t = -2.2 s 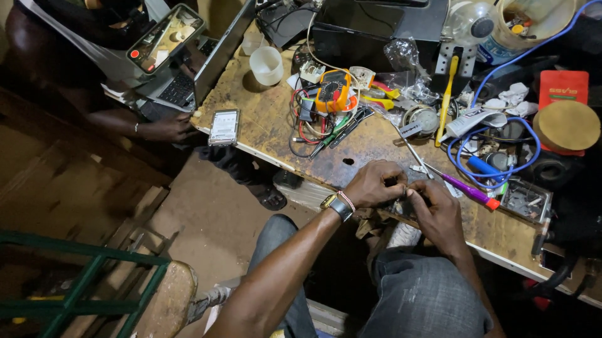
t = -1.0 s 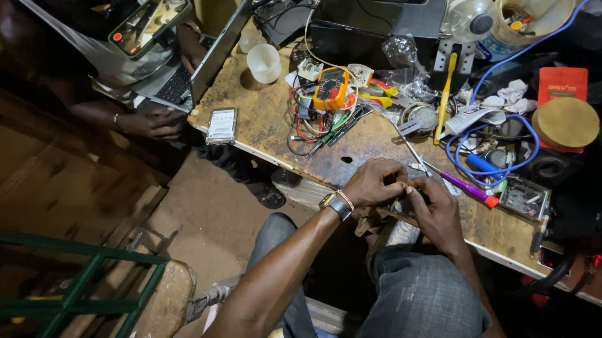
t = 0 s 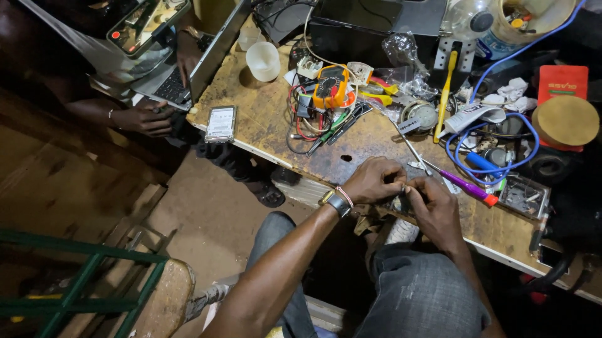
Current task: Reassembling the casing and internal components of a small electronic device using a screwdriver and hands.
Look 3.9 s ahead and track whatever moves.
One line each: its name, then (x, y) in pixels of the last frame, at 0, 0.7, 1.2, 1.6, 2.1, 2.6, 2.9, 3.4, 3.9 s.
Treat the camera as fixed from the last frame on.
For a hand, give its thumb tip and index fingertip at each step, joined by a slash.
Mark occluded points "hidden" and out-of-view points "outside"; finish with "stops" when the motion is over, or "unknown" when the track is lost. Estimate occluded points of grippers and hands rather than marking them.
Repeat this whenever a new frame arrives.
left hand: (404, 184)/(396, 182) (402, 178)/(397, 179) (405, 180)/(399, 180) (406, 180)/(400, 179) (405, 180)/(405, 178) (409, 184)/(409, 177) (405, 180)/(407, 176) (410, 183)/(409, 179) (404, 184)/(403, 179)

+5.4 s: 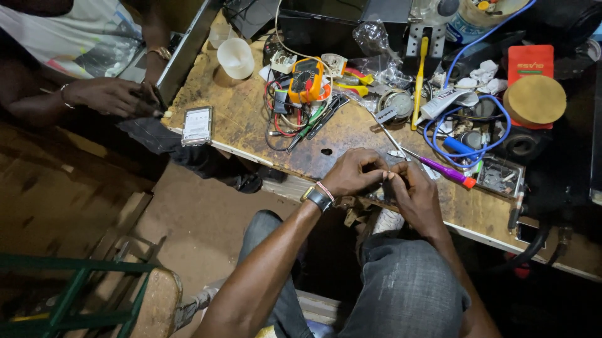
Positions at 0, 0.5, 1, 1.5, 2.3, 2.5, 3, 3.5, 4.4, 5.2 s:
left hand: (386, 172)/(383, 172) (385, 170)/(385, 168) (383, 169)/(383, 164) (383, 170)/(384, 164) (386, 172)/(382, 171) (385, 172)/(384, 172) (388, 173)/(387, 169) (389, 174)/(389, 167) (384, 170)/(383, 169) (368, 150)/(371, 146)
right hand: (391, 174)/(391, 172) (388, 178)/(388, 173) (388, 177)/(381, 171) (389, 176)/(384, 168) (389, 177)/(388, 171) (390, 175)/(388, 173) (392, 174)/(392, 173) (389, 175)/(389, 172) (403, 171)/(396, 168) (419, 164)/(415, 158)

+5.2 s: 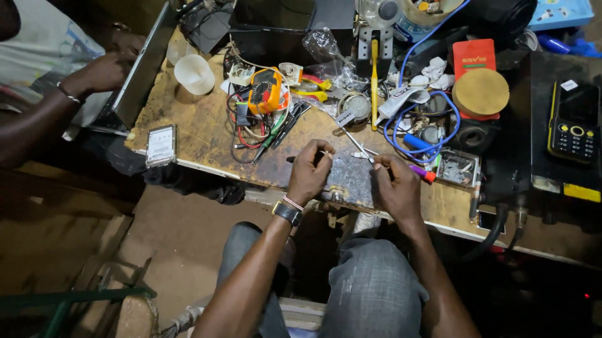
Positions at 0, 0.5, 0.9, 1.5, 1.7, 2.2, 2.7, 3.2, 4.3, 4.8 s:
small white component: (359, 155) (359, 155) (350, 163) (352, 166) (351, 165) (339, 162) (323, 151) (318, 144) (313, 144) (313, 144)
left hand: (328, 156)/(331, 151) (320, 154)/(326, 136) (351, 174)/(352, 160) (351, 170)/(347, 164) (350, 167)/(344, 165) (341, 162)/(336, 156) (320, 159)/(324, 150) (330, 159)/(329, 151) (332, 160)/(329, 160) (333, 161)/(329, 161)
right hand: (378, 165)/(374, 160) (362, 178)/(358, 161) (353, 182)/(348, 170) (360, 179)/(354, 168) (366, 172)/(364, 165) (364, 175)/(363, 167) (364, 176)/(366, 171) (370, 176)/(375, 179) (374, 175)/(380, 180) (370, 178)/(374, 177)

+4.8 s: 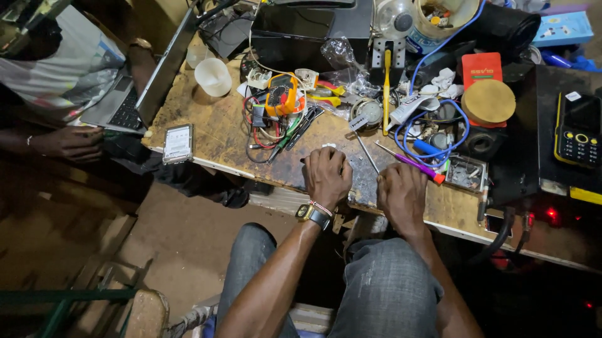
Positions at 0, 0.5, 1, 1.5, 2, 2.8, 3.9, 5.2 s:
thin silver metal tool: (368, 155) (347, 155) (347, 163) (368, 151) (369, 157) (367, 149) stops
left hand: (344, 162)/(341, 163) (350, 162)/(340, 135) (354, 163)/(351, 152) (348, 158)/(336, 134) (347, 160)/(331, 135) (348, 163)/(340, 143) (346, 160)/(332, 136) (348, 162)/(337, 143)
right hand: (380, 180)/(384, 179) (377, 176)/(376, 180) (360, 186)/(358, 175) (397, 170)/(397, 162) stops

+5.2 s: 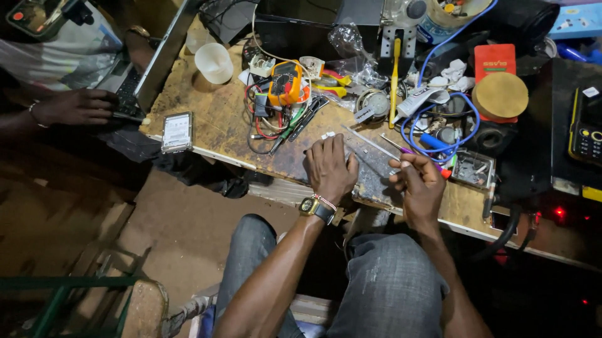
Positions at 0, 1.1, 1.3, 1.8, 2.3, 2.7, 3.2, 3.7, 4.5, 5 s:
small dark electronic device: (262, 105) (262, 105) (262, 105) (262, 105) (262, 105) (262, 105) (258, 104) (258, 124) (377, 161) (375, 167)
left hand: (352, 156)/(341, 136) (349, 155)/(342, 138) (353, 141)/(350, 134) (368, 156)/(362, 158) (373, 168)/(372, 168) (281, 133)/(278, 130) (257, 107)/(243, 102) (251, 123)/(249, 117) (375, 178)/(372, 158) (366, 153)/(366, 131)
right hand: (405, 163)/(405, 156) (403, 165)/(402, 157) (402, 165)/(400, 158) (375, 172)/(376, 163) (377, 169)/(377, 165) (377, 170)/(378, 168) (378, 172)/(377, 170) (378, 172)/(376, 169) (390, 161)/(389, 158) (382, 164)/(380, 160)

